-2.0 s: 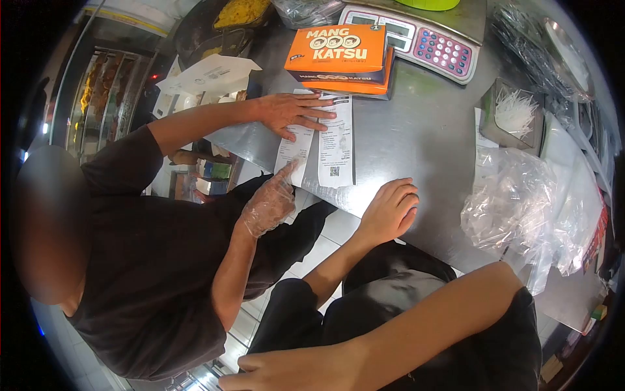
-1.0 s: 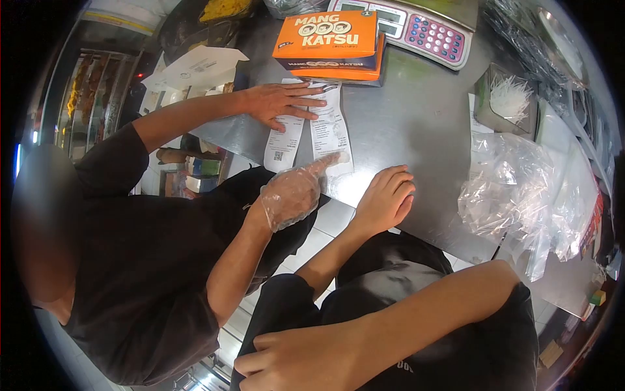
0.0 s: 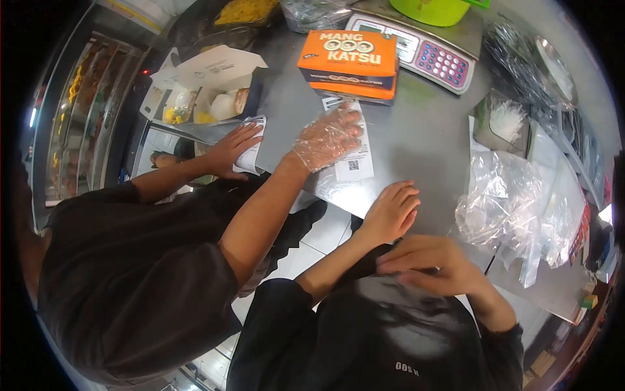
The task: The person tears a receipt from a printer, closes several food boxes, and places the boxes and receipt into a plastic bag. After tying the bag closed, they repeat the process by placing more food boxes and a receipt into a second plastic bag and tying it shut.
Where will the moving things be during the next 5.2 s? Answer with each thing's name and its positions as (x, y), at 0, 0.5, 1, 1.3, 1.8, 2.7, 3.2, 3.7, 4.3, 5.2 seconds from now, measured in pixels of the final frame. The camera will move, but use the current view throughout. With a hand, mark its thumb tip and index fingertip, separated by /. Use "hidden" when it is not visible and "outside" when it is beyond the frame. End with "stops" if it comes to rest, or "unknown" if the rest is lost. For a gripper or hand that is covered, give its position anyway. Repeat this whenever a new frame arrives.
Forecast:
left hand: (414, 212)/(416, 203) (407, 210)/(410, 201) (341, 161)/(328, 129) (343, 162)/(328, 129) (343, 161)/(334, 130) (341, 159)/(333, 132) (332, 154)/(323, 129) (244, 146)/(228, 139) (273, 169)/(269, 164) (488, 213)/(490, 203)
right hand: (402, 283)/(387, 271) (413, 245)/(406, 234) (380, 186)/(375, 171) (366, 170)/(361, 156) (358, 168)/(355, 142) unknown

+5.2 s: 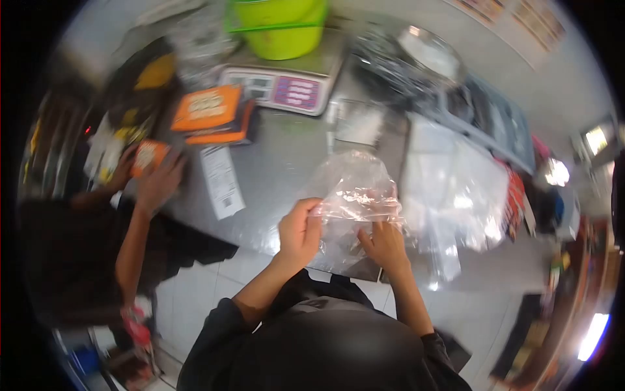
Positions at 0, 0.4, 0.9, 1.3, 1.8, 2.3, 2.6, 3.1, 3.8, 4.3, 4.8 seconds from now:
crumpled clear plastic bag: (353, 203) (286, 199) (275, 191) (277, 194) (269, 183) stops
flat translucent plastic bag: (454, 191) (454, 191) (454, 191) (454, 191) (454, 191) (454, 191) (454, 191) (454, 191) (462, 199) (470, 203) (478, 201)
left hand: (318, 215)/(319, 206) (233, 210)/(230, 194) (264, 233)/(237, 195) (266, 229)/(233, 190) (220, 194)/(213, 175) (230, 217)/(222, 202) (316, 240)/(330, 232) (328, 232)/(328, 213) (413, 256)/(417, 247) (424, 246)/(426, 238) (441, 225)/(444, 213)
right hand: (358, 230)/(364, 203) (213, 165)/(203, 141) (209, 129)/(189, 104) (189, 135)/(181, 100) (359, 195)/(363, 191) (350, 221)/(364, 204) (346, 225)/(358, 205) (352, 226)/(359, 213) (476, 219)/(481, 214) (490, 205)/(491, 206) (503, 188)/(503, 192)

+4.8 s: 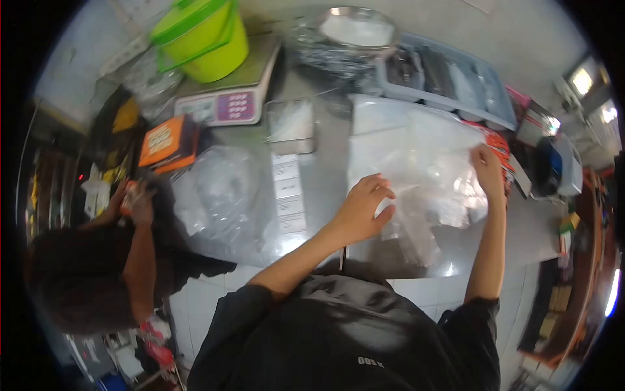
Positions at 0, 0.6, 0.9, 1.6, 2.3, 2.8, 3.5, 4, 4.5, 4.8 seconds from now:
strip of white order labels: (288, 192) (288, 192) (288, 192) (292, 191) (226, 179) (171, 221) (146, 148) (154, 140) (132, 146) (136, 199)
small tub of white ties: (291, 126) (291, 128) (305, 113) (309, 110) stops
small white order sticker: hidden hidden hidden hidden hidden hidden (154, 160) (154, 158) (160, 151) (162, 149)
flat translucent plastic bag: (444, 171) (426, 154) stops
left hand: (387, 207)/(388, 193) (303, 231)/(287, 205) (300, 234)/(285, 207) (273, 192)/(263, 179) (223, 212)/(227, 204) (162, 230)/(162, 233) (146, 169)/(138, 159) (149, 160)/(146, 156) (134, 162)/(131, 156) (128, 198)/(117, 190)
right hand: (470, 151)/(472, 155) (303, 149)/(303, 139) (312, 131)/(316, 124) (296, 174)/(302, 160) (232, 203)/(216, 193) (163, 221)/(158, 218) (160, 164)/(151, 162) (161, 162)/(152, 159) (165, 160)/(154, 156) (166, 154)/(153, 148)

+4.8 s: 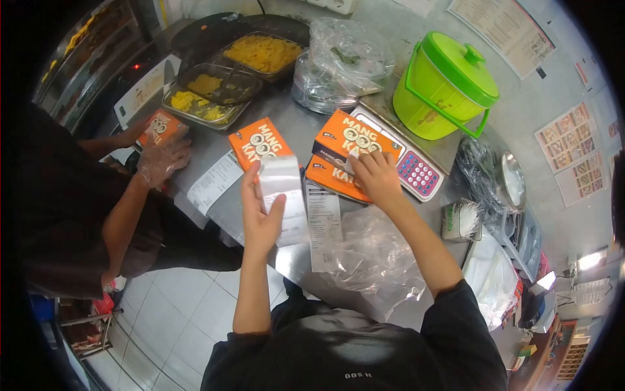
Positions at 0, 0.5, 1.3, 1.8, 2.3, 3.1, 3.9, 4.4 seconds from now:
strip of white order labels: (284, 198) (303, 214) (315, 238) (324, 245) (315, 150) (313, 158) (310, 159) (308, 159)
left hand: (284, 195)/(264, 165) (300, 221)/(274, 180) (307, 238)/(288, 201) (311, 244)/(316, 213) (320, 184)/(324, 168) (317, 181)/(318, 175) (318, 181)/(317, 175) (310, 186)/(316, 176)
right hand: (357, 176)/(351, 158) (356, 179)/(349, 162) (317, 237)/(313, 230) (329, 230)/(328, 230) (358, 193)/(359, 188) (350, 204)/(350, 198) (354, 208)/(352, 196) (342, 196)/(342, 187)

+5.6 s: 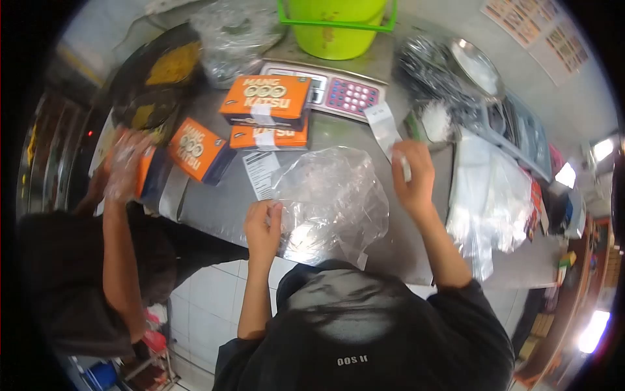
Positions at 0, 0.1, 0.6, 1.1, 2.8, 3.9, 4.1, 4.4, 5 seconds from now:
orange Mang Katsu food box: (267, 100) (267, 100) (262, 101) (310, 219) (358, 187) (361, 190) stops
orange Mang Katsu food box: (270, 136) (270, 136) (270, 136) (270, 136) (270, 136) (330, 220) (392, 257) (365, 256) (410, 258)
crumpled clear plastic bag: (330, 203) (327, 206) (330, 204) (333, 170) (361, 200) (350, 195) (347, 193) (352, 203) (358, 194)
strip of white order labels: (388, 137) (397, 151) stops
small white order sticker: (262, 115) (262, 115) (260, 112) (340, 236) hidden hidden hidden hidden hidden
small white order sticker: (265, 138) (265, 138) (265, 138) (265, 138) (265, 138) (365, 277) (417, 298) (388, 280) (435, 277)
left hand: (279, 208)/(272, 199) (284, 209)/(280, 204) (310, 229)/(291, 197) (274, 181)/(285, 173) (352, 237)/(360, 233) (328, 256)/(320, 244) (331, 230)/(328, 225) (297, 192)/(299, 196) (321, 188)/(313, 170)
right hand: (388, 166)/(386, 156) (344, 194)/(342, 180) (267, 128)/(248, 85) (336, 250)/(306, 205) (349, 225)/(355, 192) (362, 280)/(330, 190) (415, 301)/(393, 246) (389, 294)/(363, 241) (427, 300)/(410, 233)

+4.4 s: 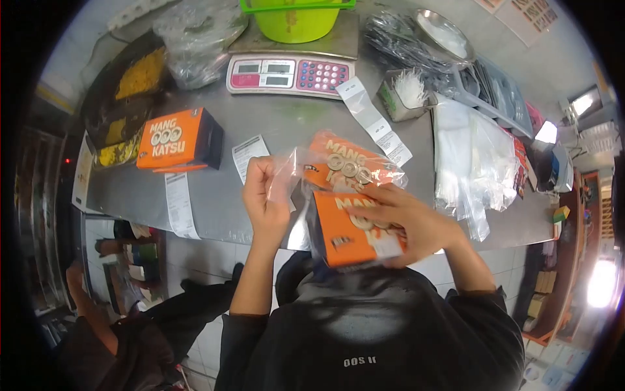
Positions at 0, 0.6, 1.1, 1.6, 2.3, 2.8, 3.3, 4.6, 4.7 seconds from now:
orange Mang Katsu food box: (359, 228) (412, 221) (364, 181) (375, 172) (381, 175) (398, 148) (424, 146) (348, 160) (334, 158)
crumpled clear plastic bag: (337, 171) (340, 162) (368, 180) (362, 179) (380, 181) (447, 161) (425, 154) (352, 168) (343, 166)
printed receipt with QR code: (250, 159) (250, 159) (250, 159) (250, 159) hidden hidden hidden (255, 179) (253, 187)
small white order sticker: (388, 248) (437, 236) (347, 202) hidden hidden hidden hidden hidden hidden
left hand: (278, 169)/(281, 174) (303, 163)/(292, 145) (318, 182)/(335, 136) (386, 219)/(394, 171) (377, 218)/(381, 168) (412, 192)/(403, 152) (439, 201)/(430, 198) (245, 172)/(222, 161) (254, 184)/(224, 169)
right hand: (391, 263)/(355, 210) (432, 261)/(402, 193) (355, 216)/(343, 164) (398, 203)/(393, 200) (418, 180)/(416, 179) (502, 187)/(494, 180) (521, 183)/(522, 187) (332, 210)/(333, 196) (326, 208)/(329, 185)

